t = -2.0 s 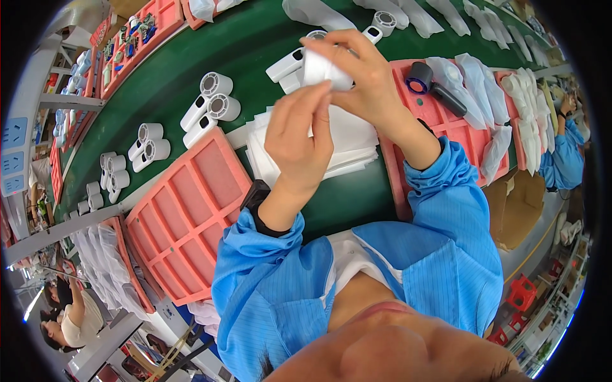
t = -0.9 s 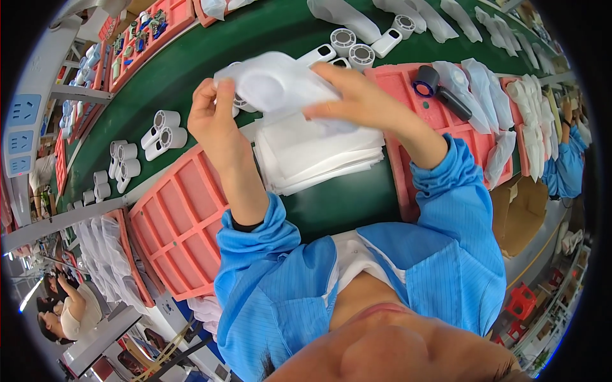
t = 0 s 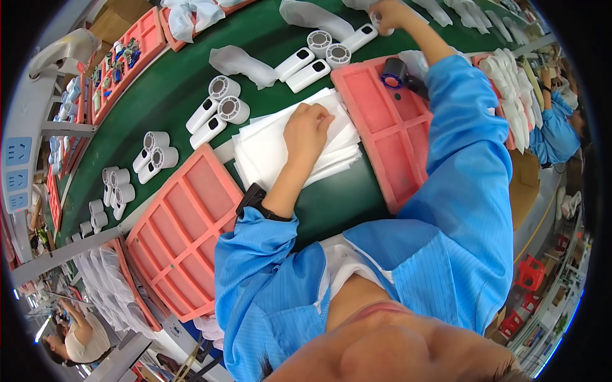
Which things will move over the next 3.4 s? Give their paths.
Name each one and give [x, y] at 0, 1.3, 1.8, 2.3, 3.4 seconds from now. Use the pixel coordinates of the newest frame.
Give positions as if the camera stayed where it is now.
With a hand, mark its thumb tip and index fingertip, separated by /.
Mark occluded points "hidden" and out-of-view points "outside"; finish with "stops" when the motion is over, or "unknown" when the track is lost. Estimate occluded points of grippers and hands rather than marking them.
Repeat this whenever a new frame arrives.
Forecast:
white hair dryer: [368, 31] [292, 71] [265, 98] [266, 69] [316, 32]
white protective sleeve: [301, 129] [292, 71] [270, 95] [266, 69] [316, 32]
white hair dryer: [306, 53] [306, 53] [306, 53] [306, 53] [346, 26]
left hand: [333, 120]/[326, 118] [302, 107]/[294, 76] [286, 117]/[254, 84] [262, 102]/[236, 92] [327, 113]/[321, 111]
right hand: [386, 29]/[375, 14] [292, 88]/[285, 49] [294, 108]/[276, 65] [291, 96]/[296, 76] [368, 32]/[360, 12]

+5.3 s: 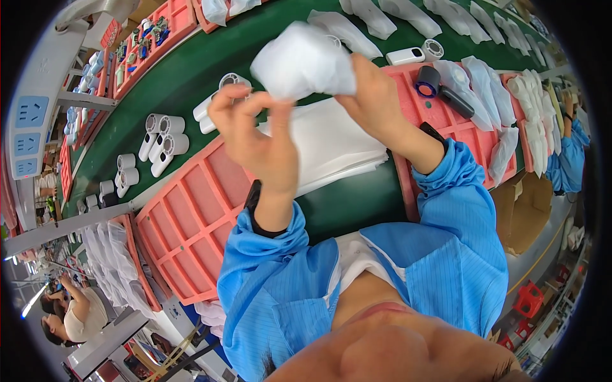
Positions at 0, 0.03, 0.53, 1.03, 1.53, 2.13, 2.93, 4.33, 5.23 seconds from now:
white hair dryer: [306, 65] [302, 63] [290, 30] [298, 28] [298, 28] [298, 28] [298, 28] hidden hidden
white protective sleeve: [303, 64] [300, 62] [289, 28] [370, 14] stops
white hair dryer: [417, 53] [417, 53] [417, 53] [424, 50] [381, 76] [320, 82] [310, 82] [334, 23] [334, 23]
white protective sleeve: hidden hidden hidden [335, 125] [338, 115] [319, 77] [308, 81] [337, 21] [337, 21]
white hair dryer: [328, 59] [328, 59] [328, 59] [328, 59] [328, 59] [328, 59] [328, 59] [364, 44] [403, 67]
white protective sleeve: hidden hidden hidden hidden hidden hidden hidden [327, 126] [348, 118]
left hand: [285, 99]/[255, 88] [274, 97]/[245, 87] [362, 120]/[355, 109] [362, 118]/[358, 115] [325, 95]/[323, 95] [348, 115]/[351, 84] [321, 103]/[296, 93] [359, 120]/[355, 117] [337, 94]/[334, 93]
right hand: [334, 91]/[338, 65] [337, 89]/[342, 63] [288, 50]/[295, 39] [438, 56]/[431, 38] [373, 82]/[361, 32] [328, 91]/[317, 45] [331, 97]/[329, 71] [386, 47]/[371, 34] [422, 82]/[404, 44]

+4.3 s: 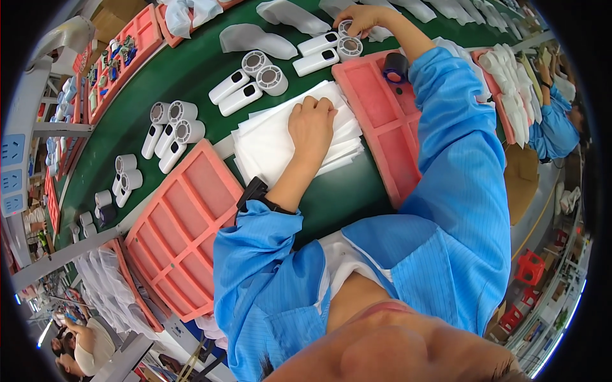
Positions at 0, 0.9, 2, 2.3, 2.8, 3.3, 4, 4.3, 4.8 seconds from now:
white hair dryer: [330, 38] [367, 53] [299, 70] [275, 85] [280, 62] [275, 66] [226, 58] [250, 29] [276, 21]
white protective sleeve: [298, 124] [316, 110] [235, 56] [229, 69] [271, 60] [272, 61] [219, 58] [246, 29] [276, 21]
white hair dryer: [329, 57] [329, 57] [329, 57] [329, 57] [329, 57] [329, 57] [329, 57] [329, 57] [387, 28]
left hand: [333, 114]/[328, 112] [306, 91]/[303, 90] [245, 85]/[247, 83] [261, 93]/[256, 85] [311, 100]/[296, 66] [268, 102]/[225, 87] [228, 85]/[217, 84] [335, 113]/[328, 105] [338, 104]/[333, 103]
right hand: [353, 40]/[338, 28] [390, 68]/[368, 32] [334, 102]/[320, 68] [289, 117]/[271, 74] [305, 89]/[298, 34] [311, 109]/[290, 77] [253, 69]/[255, 51] [269, 39]/[271, 24] [403, 29]/[393, 11]

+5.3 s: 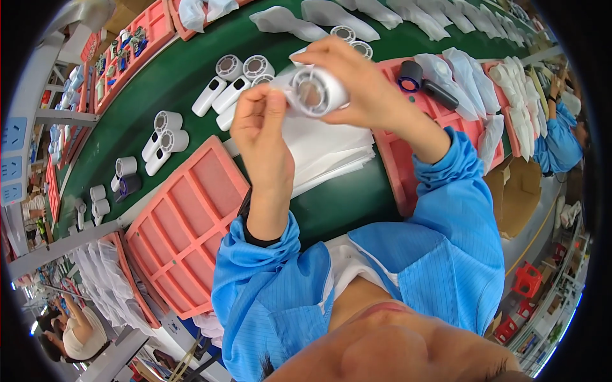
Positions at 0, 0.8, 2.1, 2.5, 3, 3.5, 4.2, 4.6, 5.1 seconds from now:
white hair dryer: [314, 89] [296, 89] [300, 22] [300, 22] [300, 22] [300, 22] [300, 22] hidden hidden
white protective sleeve: [285, 84] [301, 90] [300, 22] stops
white hair dryer: [337, 38] [337, 38] [350, 41] [370, 15] [307, 93] [302, 78] [299, 68] outside [292, 9]
white protective sleeve: hidden hidden [317, 126] [329, 103] [281, 85] [308, 83] [300, 70] outside [292, 9]
white hair dryer: [359, 51] [359, 51] [359, 51] [359, 51] [359, 51] [359, 51] [359, 51] [359, 51] [394, 44]
left hand: [282, 87]/[284, 86] [325, 116]/[300, 78] [346, 115]/[337, 111] [330, 101]/[324, 99] [271, 88]/[272, 84] [320, 96]/[305, 67] [289, 99]/[268, 98] [349, 112]/[339, 100] [346, 114]/[340, 113]
right hand: [317, 106]/[295, 63] [327, 112]/[308, 62] [354, 37]/[340, 22] [383, 21]/outside [313, 118]/[283, 73] [322, 108]/[311, 50] [316, 105]/[314, 78] [275, 16]/[281, 7] [414, 57]/[403, 40]

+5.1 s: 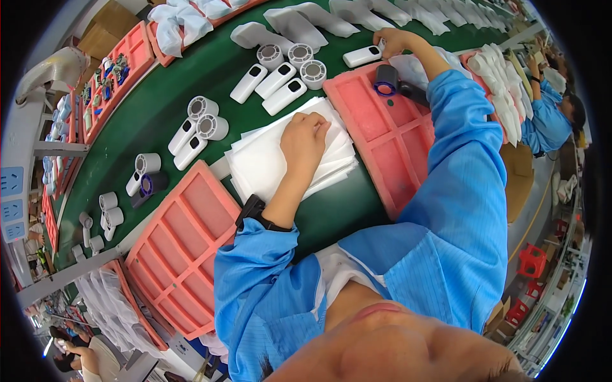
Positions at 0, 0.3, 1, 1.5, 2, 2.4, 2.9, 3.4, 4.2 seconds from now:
white hair dryer: [370, 52] [374, 28] [255, 96] [276, 98] [245, 114] [236, 95] [276, 32] stops
white protective sleeve: [296, 141] [309, 122] [267, 86] [286, 91] [256, 109] [252, 91] [248, 48] stops
white hair dryer: [256, 73] [256, 73] [256, 73] [256, 73] [256, 73] [256, 73] [256, 73] [308, 33] [271, 88]
white protective sleeve: hidden hidden hidden hidden hidden hidden [289, 143] [307, 131] [254, 82]
left hand: [328, 127]/[323, 126] [310, 116]/[306, 116] [296, 116]/[294, 106] [304, 138]/[271, 101] [228, 113]/[224, 117] [203, 105]/[209, 107] [318, 123]/[311, 119] [306, 117]/[300, 115] [283, 113]/[277, 103]
right hand: [393, 61]/[380, 45] [388, 28]/[380, 1] [283, 96]/[266, 55] [302, 135]/[279, 102] [287, 141]/[274, 113] [283, 104]/[272, 85] [262, 51]/[259, 40] [326, 22]/outside [284, 108]/[255, 68]

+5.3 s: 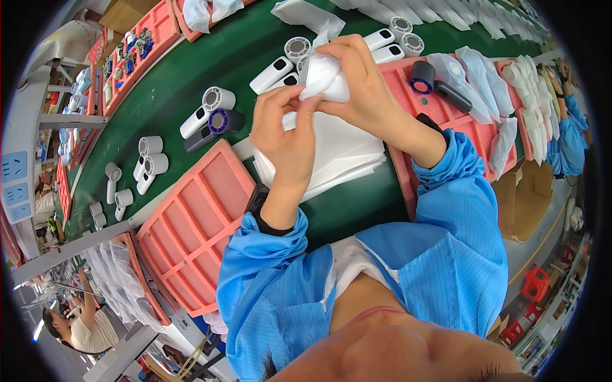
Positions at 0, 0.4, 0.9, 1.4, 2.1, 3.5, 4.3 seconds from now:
white hair dryer: [327, 76] [334, 64] [297, 66] [261, 12] [322, 8] stops
white protective sleeve: [322, 74] [331, 62] [293, 65] [256, 12] [322, 8] stops
white hair dryer: [387, 33] [387, 33] [387, 33] [387, 33] [406, 30] [329, 79] [311, 94]
white protective sleeve: hidden hidden hidden hidden [337, 123] [305, 74] [311, 91]
left hand: [324, 103]/[303, 83] [343, 107]/[328, 79] [308, 101]/[270, 84] [261, 84]/[252, 85] [353, 113]/[347, 113] [303, 93]/[303, 90] [324, 109]/[295, 76]
right hand: [319, 93]/[321, 46] [322, 93]/[328, 39] [320, 97]/[312, 64] [286, 40]/[288, 25] [422, 38]/[408, 20] [317, 103]/[296, 59] [328, 113]/[314, 71]

